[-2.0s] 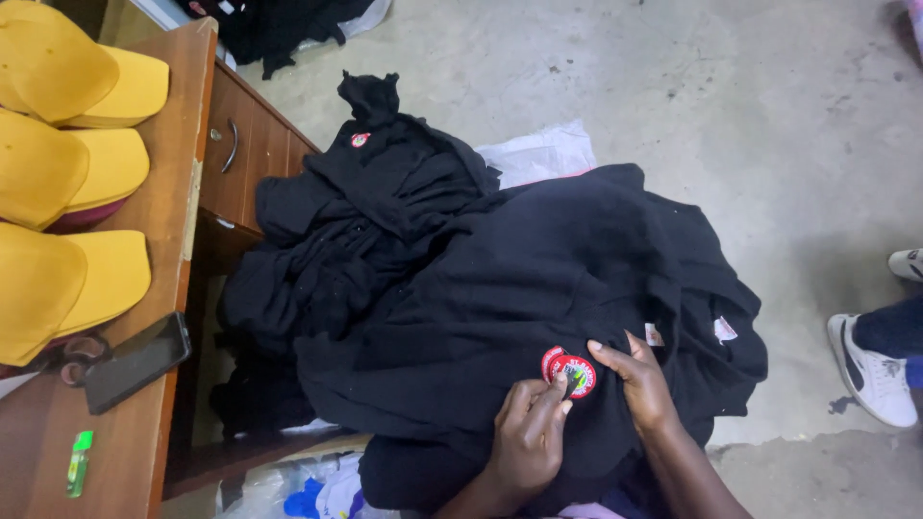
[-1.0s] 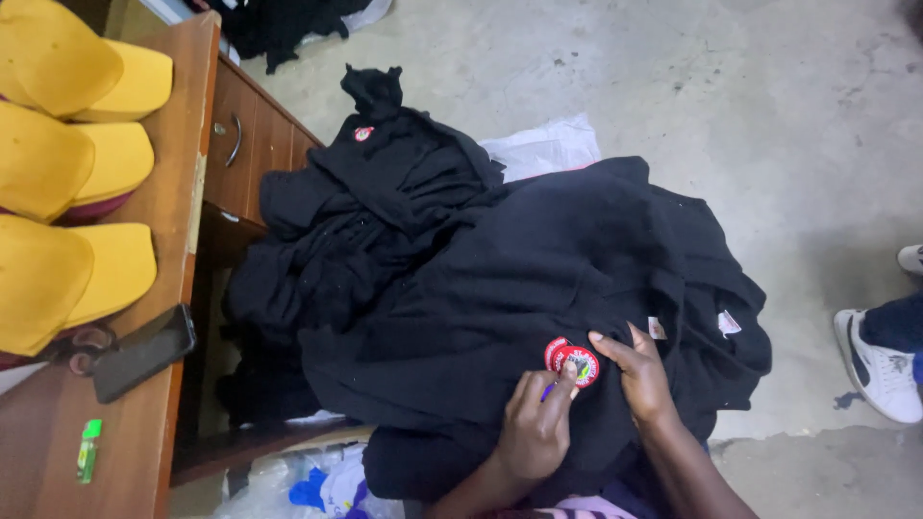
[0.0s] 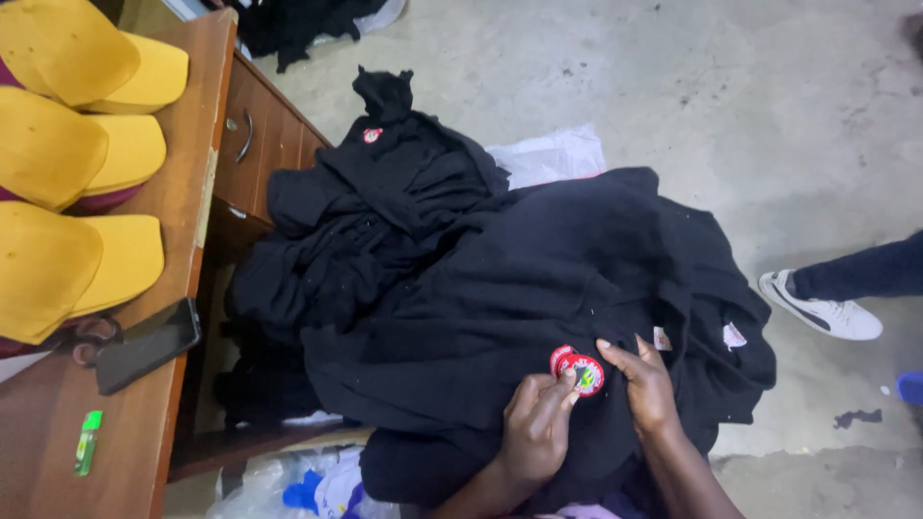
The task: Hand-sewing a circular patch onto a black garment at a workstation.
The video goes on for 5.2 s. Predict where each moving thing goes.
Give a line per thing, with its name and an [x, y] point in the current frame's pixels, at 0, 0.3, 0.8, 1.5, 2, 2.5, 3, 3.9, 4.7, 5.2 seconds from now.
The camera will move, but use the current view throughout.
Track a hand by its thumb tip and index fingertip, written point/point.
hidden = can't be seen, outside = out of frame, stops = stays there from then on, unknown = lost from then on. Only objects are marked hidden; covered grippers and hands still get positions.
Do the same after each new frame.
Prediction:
purple thread snips: [575, 381] [558, 400] hidden hidden [557, 384] [579, 392] [577, 391] [575, 382] [537, 377] [536, 376]
right hand: [604, 356]/[601, 337] [597, 355]/[587, 333] [613, 358]/[605, 336] [622, 347]/[600, 347] [610, 349]/[587, 338] [608, 354]/[593, 335] [606, 356]/[595, 340] [605, 354]/[596, 340] [603, 372]/[599, 335] [593, 372]/[593, 335]

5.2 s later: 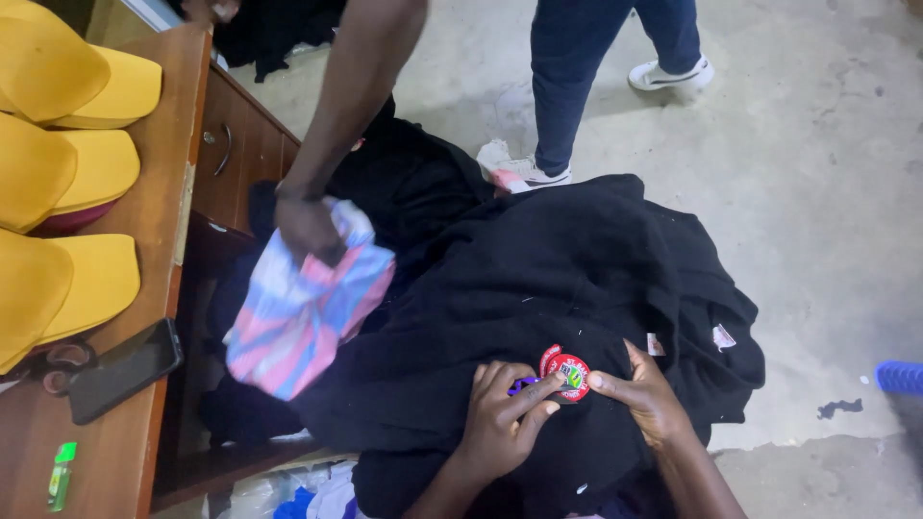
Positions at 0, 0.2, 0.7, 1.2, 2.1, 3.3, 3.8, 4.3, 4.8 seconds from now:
left hand: [556, 401]/[563, 378] [554, 402]/[563, 378] [556, 392]/[564, 380] [555, 390]/[565, 380] [539, 407]/[544, 384] [543, 397]/[546, 380] [549, 398]/[553, 383] [549, 395]/[553, 383] [534, 398]/[534, 373]
right hand: [587, 376]/[585, 338] [586, 376]/[584, 340] [587, 378]/[585, 341] [588, 379]/[589, 337] [587, 376]/[584, 339] [586, 379]/[585, 345] [586, 377]/[582, 346] [586, 374]/[584, 341] [590, 370]/[628, 360]

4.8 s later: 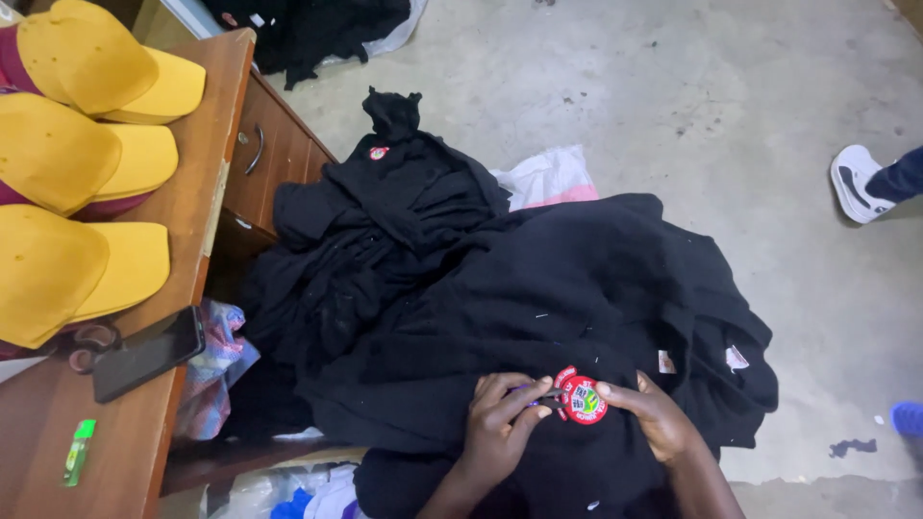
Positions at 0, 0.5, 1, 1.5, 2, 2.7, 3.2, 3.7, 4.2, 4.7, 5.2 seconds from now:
purple thread snips: [537, 395] [543, 394] [547, 390] [559, 394] [567, 389] [567, 396] [573, 401] [579, 402] [561, 397] [572, 434] [504, 374]
left hand: [547, 405]/[548, 380] [556, 398]/[553, 379] [554, 392]/[556, 378] [566, 397]/[572, 384] [571, 392]/[578, 379] [570, 394]/[578, 383] [574, 399]/[583, 392] [581, 401]/[587, 392] [581, 411]/[583, 380] [579, 466]/[618, 468] [510, 367]/[527, 332]
right hand: [602, 384]/[639, 378] [601, 386]/[598, 371] [601, 383]/[587, 367] [609, 378]/[590, 367] [610, 382]/[589, 369] [609, 378]/[589, 364] [609, 378]/[589, 358] [608, 378]/[588, 360] [609, 373]/[587, 363] [624, 362]/[613, 363] [625, 362]/[618, 364]

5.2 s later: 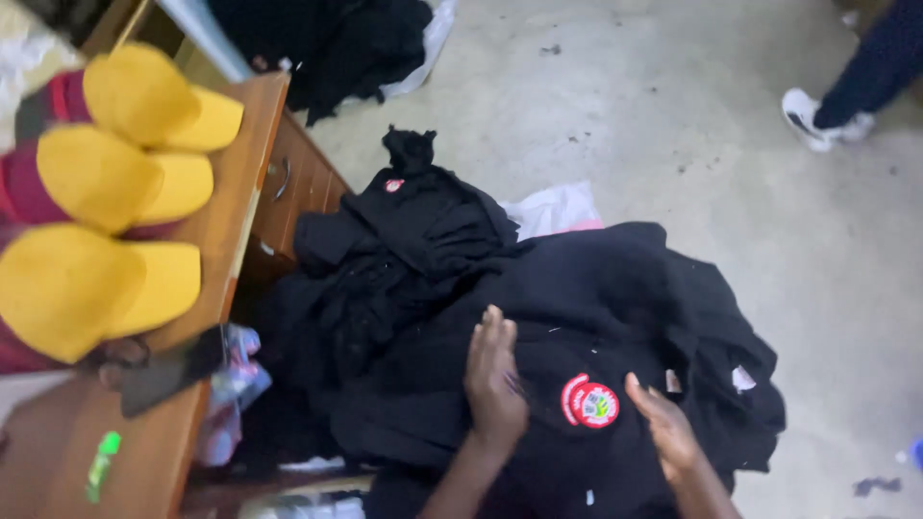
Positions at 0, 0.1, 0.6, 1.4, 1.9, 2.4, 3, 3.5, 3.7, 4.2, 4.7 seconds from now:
purple thread snips: [515, 382] [601, 476] [496, 395] [558, 437] [553, 438] [555, 436] [553, 442] [552, 438] [566, 422] stops
left hand: [521, 375]/[538, 343] [593, 449]/[605, 403] [527, 375]/[530, 373] [562, 445]/[553, 408] [561, 444]/[553, 411] [565, 442]/[562, 413] [561, 438]/[556, 410] [565, 434]/[562, 406] [566, 430]/[573, 405] [567, 427]/[576, 404] [570, 422]/[581, 409]
right hand: [628, 382]/[621, 386] [633, 379]/[624, 386] [623, 377]/[630, 385] [593, 408]/[589, 385] [589, 409]/[586, 386] [590, 409]/[588, 390] [592, 414]/[590, 391] [604, 403]/[597, 381] stops

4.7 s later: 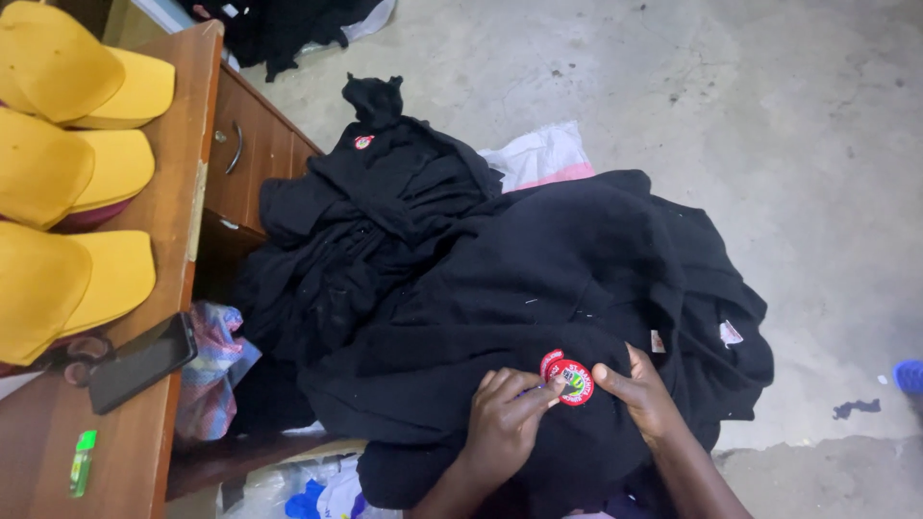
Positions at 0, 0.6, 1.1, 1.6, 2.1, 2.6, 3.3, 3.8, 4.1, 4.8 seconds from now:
purple thread snips: [552, 389] [553, 409] [549, 406] [546, 404] [564, 400] [566, 387] [236, 395] [88, 499] stops
green lighter: [82, 461] [82, 461] [82, 461] [82, 461] [82, 461] [82, 461] [82, 461] [82, 447] [85, 446] [440, 318]
black sweater with round red patch: [522, 332] [524, 331] [524, 331] [522, 331] [522, 332] [523, 331] [541, 311] [551, 301] [541, 310] [529, 332]
left hand: [554, 395]/[564, 381] [565, 409]/[561, 376] [562, 407]/[567, 379] [558, 408]/[565, 380] [567, 410]/[564, 373] [560, 402]/[566, 375] [265, 404]/[280, 399] [78, 457]/[74, 456] [68, 452]/[77, 456] [460, 314]/[460, 314]
right hand: [593, 368]/[582, 348] [598, 368]/[587, 353] [597, 369]/[586, 355] [597, 368]/[588, 356] [596, 364]/[582, 347] [594, 362]/[584, 346] [631, 295]/[619, 284] [667, 308]/[656, 293] [639, 339]/[633, 321] [614, 346]/[623, 343]

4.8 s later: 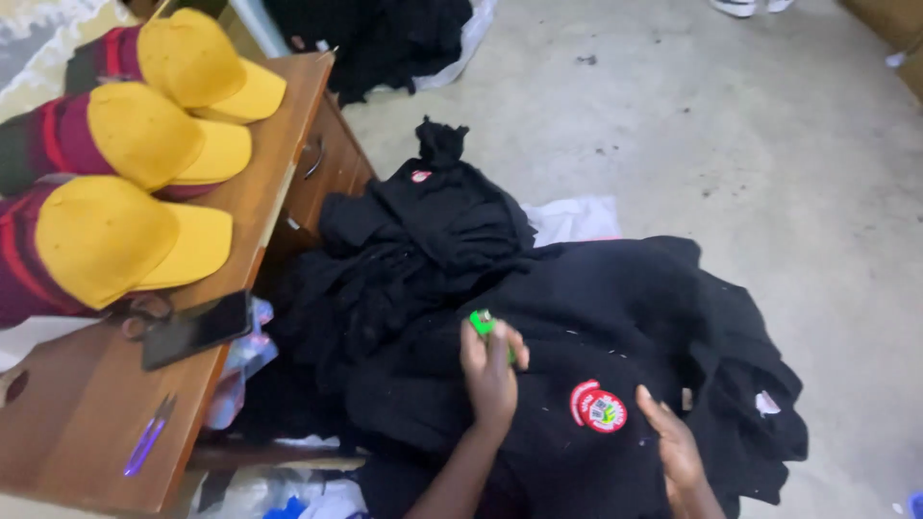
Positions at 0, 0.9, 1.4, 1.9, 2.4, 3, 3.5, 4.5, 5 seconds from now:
purple thread snips: [149, 437] [149, 437] [149, 437] [149, 437] [149, 437] [149, 437] [149, 437] [148, 413] [350, 317]
green lighter: [490, 333] [576, 414] [572, 410] [566, 419] [567, 394] [598, 411] [565, 380] [98, 426] [98, 426]
black sweater with round red patch: [562, 368] [552, 365] [553, 367] [553, 361] [557, 364] [545, 364] [550, 394] [530, 354] [549, 343]
left hand: [514, 331]/[512, 332] [572, 392]/[578, 434] [581, 394]/[579, 422] [576, 405]/[563, 430] [572, 377]/[560, 406] [587, 415]/[610, 433] [580, 374]/[592, 383] [190, 413]/[133, 415] [378, 321]/[349, 314]
right hand: [645, 394]/[650, 397] [625, 402]/[603, 382] [625, 397]/[604, 379] [634, 387]/[607, 376] [634, 393]/[610, 382] [629, 393]/[595, 394] [618, 427]/[602, 402] [546, 434]/[538, 380] [565, 397]/[555, 389]

